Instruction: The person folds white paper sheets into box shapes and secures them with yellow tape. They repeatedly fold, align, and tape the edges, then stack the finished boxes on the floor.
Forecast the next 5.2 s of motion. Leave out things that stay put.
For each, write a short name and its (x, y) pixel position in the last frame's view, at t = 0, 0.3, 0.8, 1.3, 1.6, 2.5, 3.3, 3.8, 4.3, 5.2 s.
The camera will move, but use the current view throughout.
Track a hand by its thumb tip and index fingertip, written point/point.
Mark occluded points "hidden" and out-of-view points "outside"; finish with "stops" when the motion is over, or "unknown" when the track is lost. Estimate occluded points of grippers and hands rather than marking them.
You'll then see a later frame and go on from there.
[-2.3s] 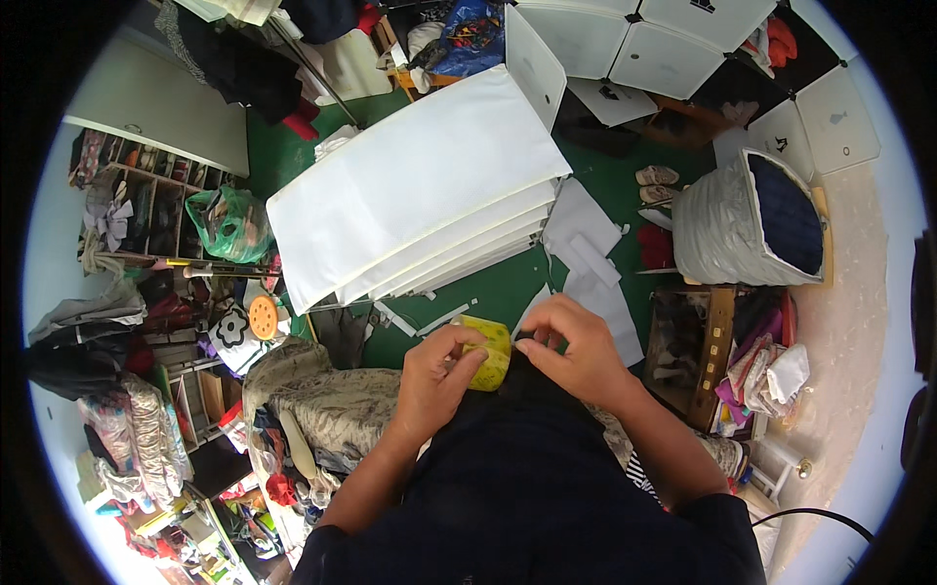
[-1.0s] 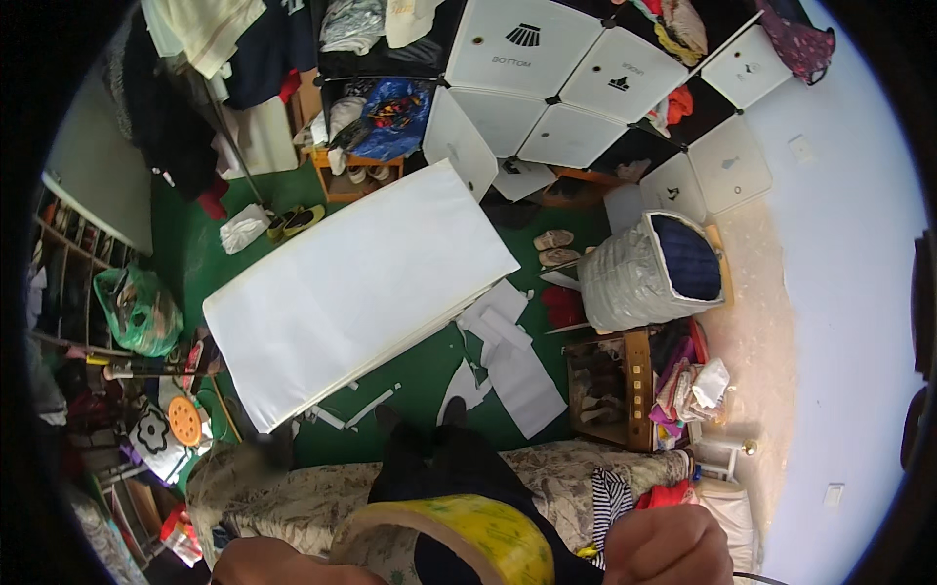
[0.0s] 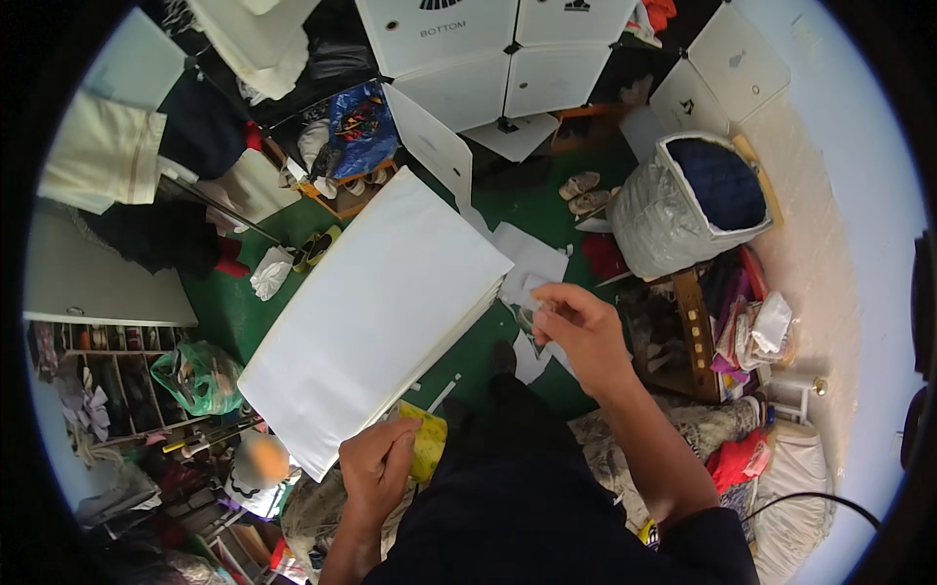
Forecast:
yellow tape roll: (419, 443) (443, 414) (471, 404) (475, 396) (473, 393) (514, 356) (501, 350) stops
short clear tape strip: (527, 319) (523, 287) (507, 283) (504, 282) (501, 285) (496, 291) (494, 286) stops
left hand: (408, 433)/(413, 424) (433, 405)/(437, 397) (466, 393)/(467, 386) (471, 384)/(470, 377) (470, 380)/(469, 373) (511, 334)/(512, 330) (502, 328)/(498, 333) (496, 330)/(491, 335) stops
right hand: (538, 320)/(534, 300) (530, 296)/(533, 272) (508, 280)/(515, 274) (503, 276)/(511, 279) (501, 275)/(506, 282) (503, 283)/(500, 288) (490, 282)/(496, 284) (485, 280)/(498, 279) (495, 282)/(504, 280) (507, 264)/(506, 270)

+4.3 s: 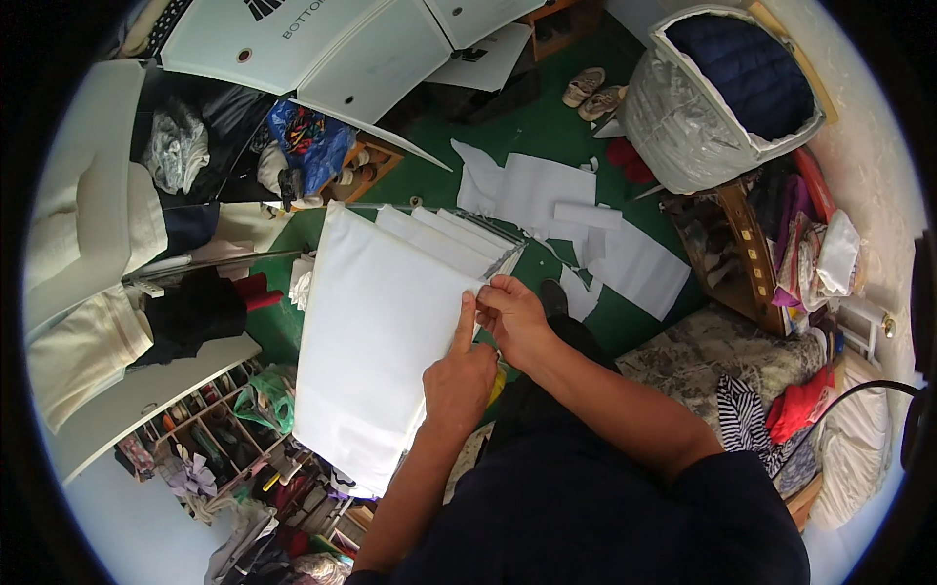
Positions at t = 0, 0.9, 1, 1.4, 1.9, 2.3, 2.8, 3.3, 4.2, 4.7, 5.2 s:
yellow tape roll: (495, 383) (495, 382) (496, 384) (495, 380) (500, 400) (497, 411) (396, 441) (409, 498) (416, 529) (424, 525) (422, 522)
white paper-covered shelf rack: (382, 336) (382, 336) (382, 336) (382, 336) (382, 336) (382, 336) (382, 336) (366, 346) (370, 349) (359, 327) (342, 304)
left hand: (488, 356)/(481, 368) (488, 354)/(478, 366) (488, 354)/(479, 365) (491, 356)/(487, 360) (490, 373)/(492, 367) (503, 402)/(498, 379) (393, 437)/(383, 422) (402, 497)/(392, 488) (410, 530)/(403, 523) (417, 525)/(411, 517) (414, 520)/(408, 512)
right hand: (479, 292)/(490, 285) (485, 269)/(488, 274) (484, 271)/(487, 275) (494, 273)/(491, 280) (509, 373)/(502, 358) (504, 378)/(507, 373) (469, 321)/(468, 320) (412, 270)/(413, 275) (388, 338)/(394, 341) (435, 350)/(445, 341) (423, 314)/(439, 302)

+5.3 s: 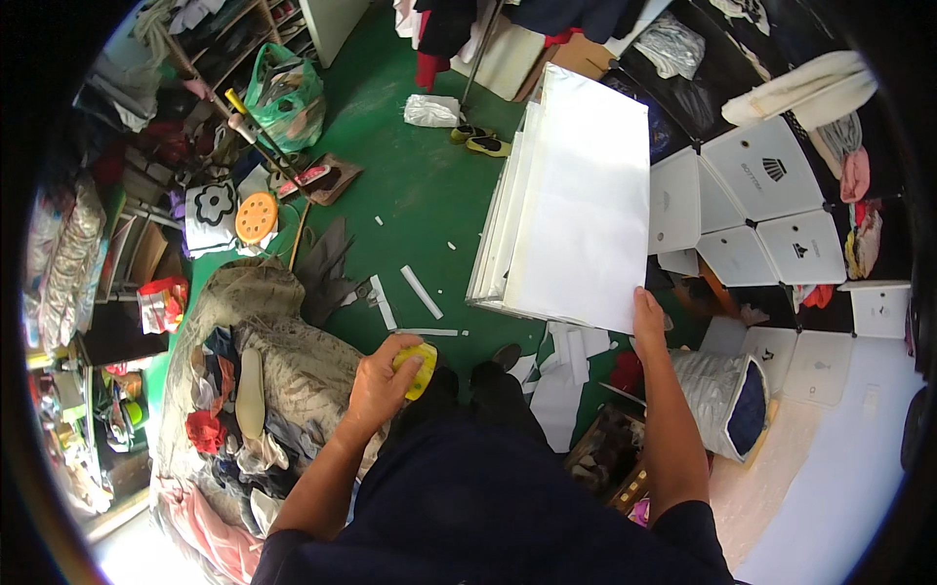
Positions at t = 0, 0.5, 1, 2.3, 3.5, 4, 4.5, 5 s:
yellow tape roll: (417, 369) (453, 374) (523, 397) (561, 409) (571, 352) (676, 473) (301, 389) (339, 462)
white paper-covered shelf rack: (577, 200) (603, 211) (597, 217) stops
long clear tape strip: hidden hidden hidden (615, 395) (669, 427) hidden hidden hidden
left hand: (415, 360)/(416, 343) (460, 367)/(462, 350) (526, 389)/(532, 382) (569, 422)/(570, 381) (571, 393)/(572, 388) (663, 564)/(667, 564) (316, 398)/(301, 389) (360, 471)/(359, 474)
right hand: (639, 288)/(629, 291) (643, 309)/(653, 300) (542, 390)/(544, 380) (654, 384)/(650, 386) (768, 446)/(767, 448) (822, 555)/(804, 565) (830, 415)/(817, 427) (802, 376)/(802, 371)

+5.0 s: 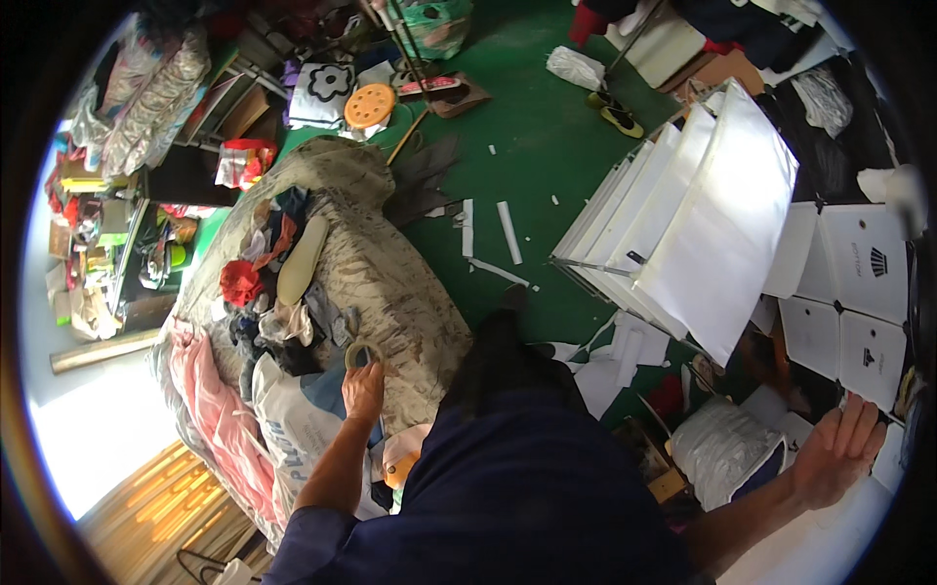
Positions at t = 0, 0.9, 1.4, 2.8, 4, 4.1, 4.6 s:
yellow tape roll: (363, 358) (391, 376) stops
white paper-covered shelf rack: (706, 222) (706, 222) (706, 222) (706, 222) (722, 229) (722, 229) (741, 248)
long clear tape strip: hidden hidden (704, 367) (677, 337) (670, 332) (670, 332) (691, 343)
left hand: (380, 376)/(377, 378) outside (654, 317)/(652, 326) (627, 278)/(623, 297) (633, 277)/(617, 295) (634, 276)/(617, 294) (620, 275)/(613, 260)
right hand: (857, 458)/(853, 457) (818, 518)/(803, 528) (725, 410)/(730, 408) (710, 361)/(713, 363) (702, 340)/(704, 353) (700, 338)/(703, 351) (717, 370)/(736, 372)

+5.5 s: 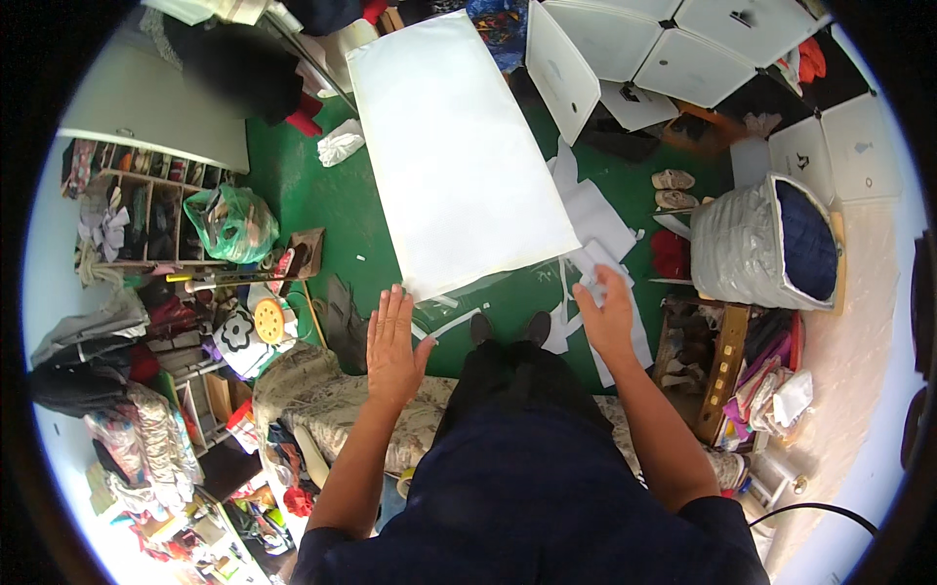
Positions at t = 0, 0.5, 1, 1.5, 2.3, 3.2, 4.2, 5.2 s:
white paper-covered shelf rack: (457, 156) (457, 156) (467, 170) (469, 179) (455, 187) stops
long clear tape strip: (498, 284) (507, 277) (515, 284) (524, 283) (509, 284) hidden hidden hidden
left hand: (427, 339)/(408, 296) (395, 283)/(415, 253) (411, 285)/(451, 266) (417, 308)/(471, 290) (411, 318)/(458, 296) (413, 322)/(456, 297) (407, 324)/(454, 301) (557, 231)/(579, 220)
right hand: (575, 290)/(595, 266) (463, 303)/(456, 299) (488, 294)/(476, 295) (508, 285)/(480, 282) (503, 296)/(476, 290) (490, 277)/(468, 270) (404, 269)/(407, 253) (561, 243)/(551, 225)

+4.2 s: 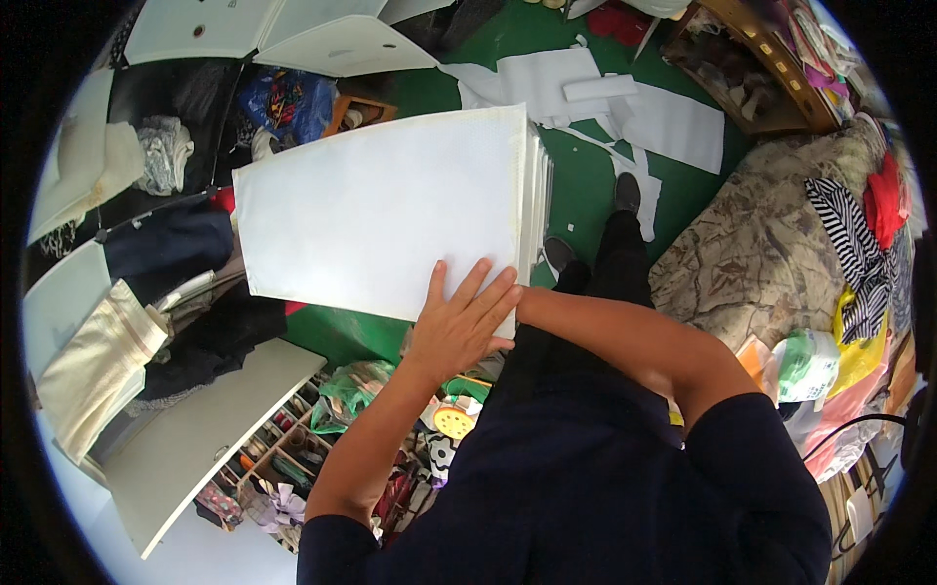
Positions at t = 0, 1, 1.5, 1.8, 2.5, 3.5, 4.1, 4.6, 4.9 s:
white paper-covered shelf rack: (392, 216) (378, 220) (388, 224) (385, 221) (386, 221) (382, 220) (374, 222) (364, 225) (354, 222)
left hand: (507, 348)/(514, 288) (493, 130)/(495, 97) (500, 118)/(495, 121) (504, 118)/(498, 122) (517, 147)/(500, 125) (522, 150)/(509, 127) (544, 132)/(519, 119) (528, 135)/(516, 127) (554, 124)/(534, 114)
right hand: (456, 309)/(445, 294) (517, 131)/(488, 131) (512, 128)/(491, 133) (509, 129)/(485, 135) (493, 136)/(472, 138) (465, 140)/(436, 155) (515, 180)/(506, 207) (481, 199)/(484, 178) (543, 189)/(545, 181)

